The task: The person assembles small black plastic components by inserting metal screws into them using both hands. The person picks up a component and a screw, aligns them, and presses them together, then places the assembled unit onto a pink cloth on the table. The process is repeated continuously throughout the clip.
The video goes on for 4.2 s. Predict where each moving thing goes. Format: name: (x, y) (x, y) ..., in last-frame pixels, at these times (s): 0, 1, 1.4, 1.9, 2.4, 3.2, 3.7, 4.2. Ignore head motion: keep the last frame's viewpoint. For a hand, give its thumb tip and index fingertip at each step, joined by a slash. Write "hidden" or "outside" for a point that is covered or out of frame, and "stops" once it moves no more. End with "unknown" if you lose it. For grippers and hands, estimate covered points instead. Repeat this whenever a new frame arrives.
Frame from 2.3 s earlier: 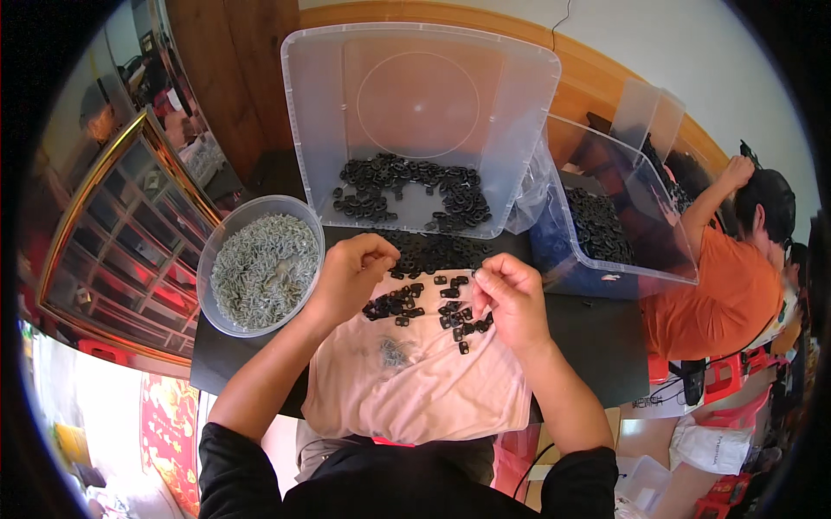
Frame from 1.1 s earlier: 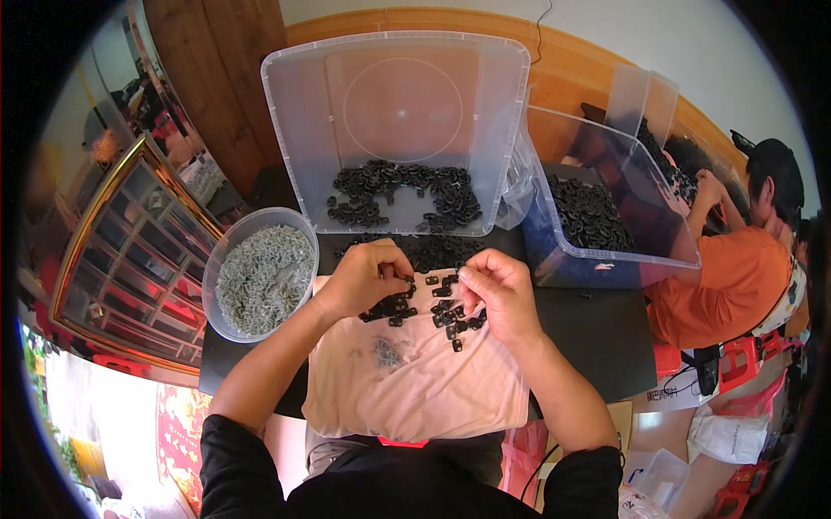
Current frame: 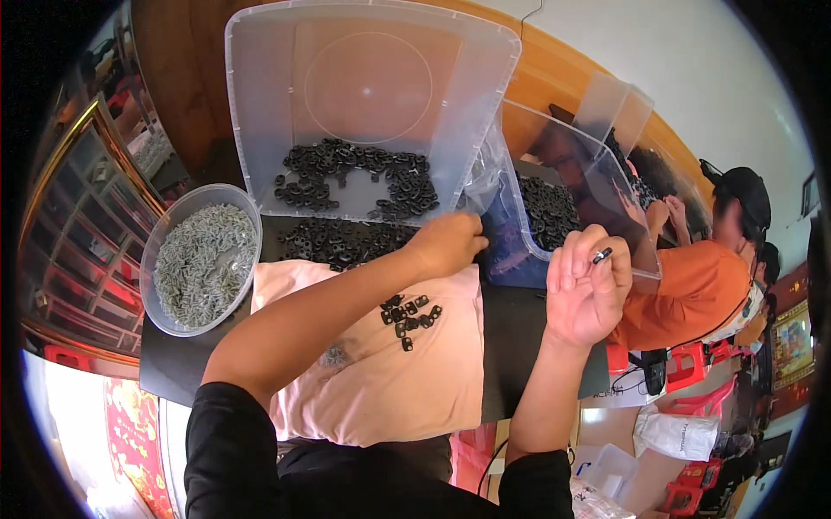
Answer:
small black plastic insert with metal pin: (602, 254) (622, 257) (595, 272) (509, 278) (454, 277) (401, 299) (396, 303) (391, 303)
black oval plastic housing: hidden hidden hidden hidden (387, 274) (395, 318) (397, 321) (389, 310)
left hand: (479, 242)/(471, 237) (465, 240)/(466, 234) (513, 319)/(510, 316) (372, 255)/(376, 243) (375, 284)/(381, 270) (385, 331)/(388, 317) (388, 327)/(383, 320) (386, 323)/(385, 315)
right hand: (618, 264)/(600, 262) (631, 266)/(615, 265) (606, 282)/(590, 277) (511, 286)/(516, 287) (456, 285)/(463, 287) (410, 303)/(408, 295) (406, 307)/(402, 298) (400, 315)/(393, 295)

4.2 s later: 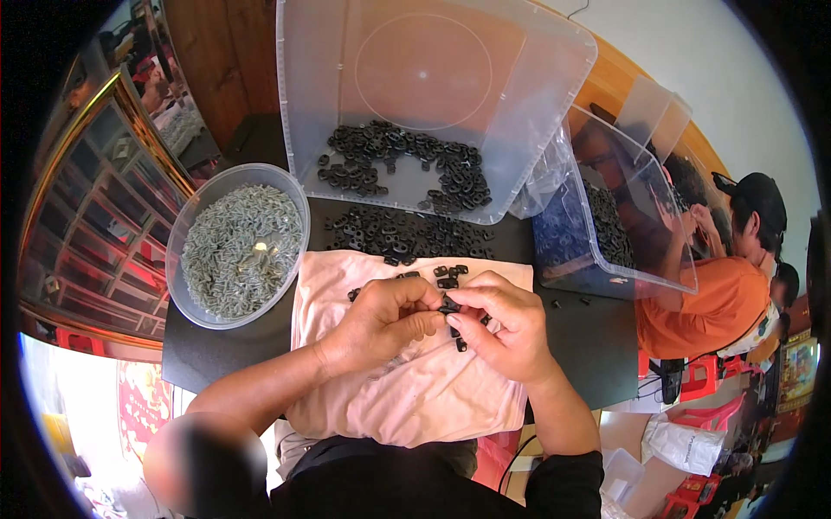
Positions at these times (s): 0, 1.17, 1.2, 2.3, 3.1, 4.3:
left hand: (440, 323)/(439, 314) (434, 320)/(435, 311) (433, 320)/(434, 312) (434, 315)/(427, 310) (434, 316)/(429, 319) (382, 222)/(382, 237)
right hand: (458, 316)/(454, 296) (450, 324)/(454, 300) (453, 322)/(455, 302) (450, 316)/(453, 286) (438, 325)/(436, 284) (643, 217)/(653, 199)

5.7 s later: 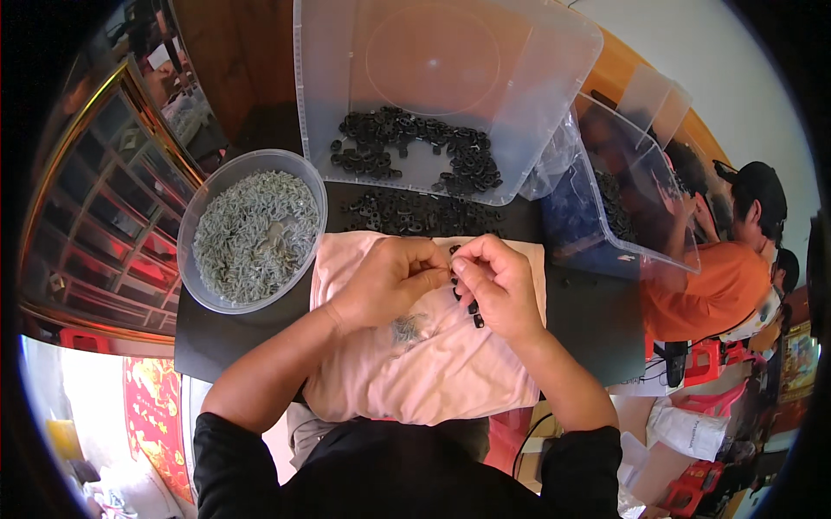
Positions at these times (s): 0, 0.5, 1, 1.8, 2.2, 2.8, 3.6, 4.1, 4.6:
left hand: (441, 277)/(438, 279) (426, 315)/(423, 313) (424, 312)/(422, 310) (433, 301)/(443, 296) (435, 298)/(440, 291) (432, 300)/(435, 293) (439, 266)/(440, 272) (450, 269)/(450, 278) (449, 275)/(449, 279)
right hand: (457, 263)/(459, 264) (469, 267)/(466, 259) (470, 274)/(465, 260) (472, 275)/(465, 255) (469, 279)/(464, 254) (470, 278)/(465, 256) (470, 274)/(473, 273) (462, 281)/(471, 285) (460, 285)/(471, 289)

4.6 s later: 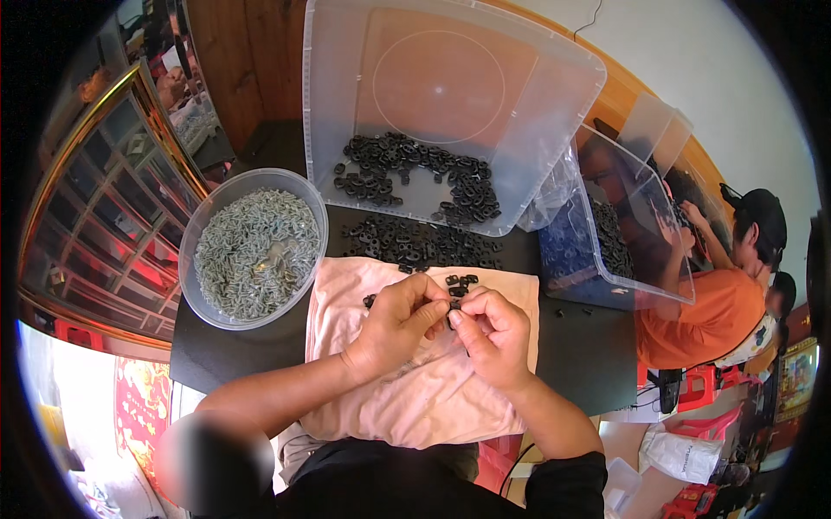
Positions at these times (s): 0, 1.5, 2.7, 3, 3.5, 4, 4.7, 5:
small black plastic insert: (454, 305) (487, 264) (461, 301) (460, 302) stops
black oval plastic housing: hidden (397, 248) (439, 305) (439, 306) (441, 305) (442, 306) stops
left hand: (444, 305)/(443, 308) (402, 257)/(403, 243) (430, 312)/(435, 300) (433, 313)/(434, 299) (435, 313)/(435, 303) (432, 302)/(441, 306) (434, 308)/(440, 307) (437, 308)/(444, 308)
right hand: (454, 315)/(464, 319) (489, 270)/(488, 265) (464, 308)/(467, 300) (463, 311)/(467, 303) (458, 312)/(459, 305) (455, 309)/(456, 293) (462, 308)/(456, 299) (462, 306)/(458, 300)

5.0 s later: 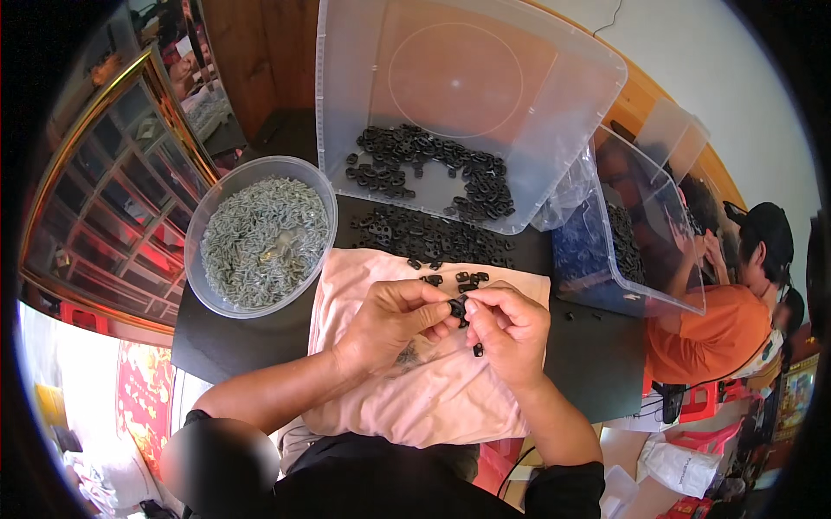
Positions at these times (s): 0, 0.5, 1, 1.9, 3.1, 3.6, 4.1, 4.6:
left hand: (445, 305)/(452, 305) (448, 308)/(455, 313) (444, 303)/(453, 305) (442, 306)/(449, 311) (401, 246)/(412, 255) (406, 250)/(416, 262) (402, 244)/(413, 255) (428, 278)/(427, 286)
right hand: (471, 305)/(468, 298) (470, 306)/(468, 305) (461, 312)/(464, 302) (448, 324)/(456, 305) (501, 250)/(496, 242) (488, 237)/(490, 232) (455, 300)/(453, 292) (453, 299)/(461, 295)

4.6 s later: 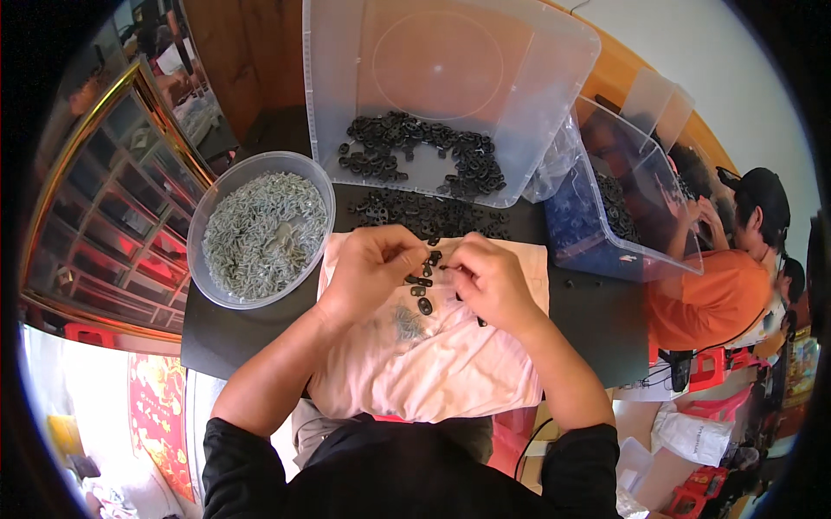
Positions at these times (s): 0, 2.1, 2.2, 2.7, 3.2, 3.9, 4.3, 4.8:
black oval plastic housing: (425, 306) (425, 306) (426, 304) (443, 290) (458, 282) (447, 271) stops
small black plastic insert: (443, 267) (469, 252) (488, 234) (480, 254) (476, 268) (470, 275) stops
left hand: (426, 253)/(425, 262) (436, 282)/(439, 273) (417, 302)/(427, 293) (433, 303)/(434, 290) (446, 286)/(455, 275) (446, 282)/(455, 276) stops
right hand: (452, 274)/(460, 268) (471, 256)/(475, 263) (488, 239)/(491, 249) (483, 259)/(487, 260) (483, 273)/(484, 263) (480, 273)/(485, 276) (476, 277)/(484, 279) (469, 278)/(477, 281)

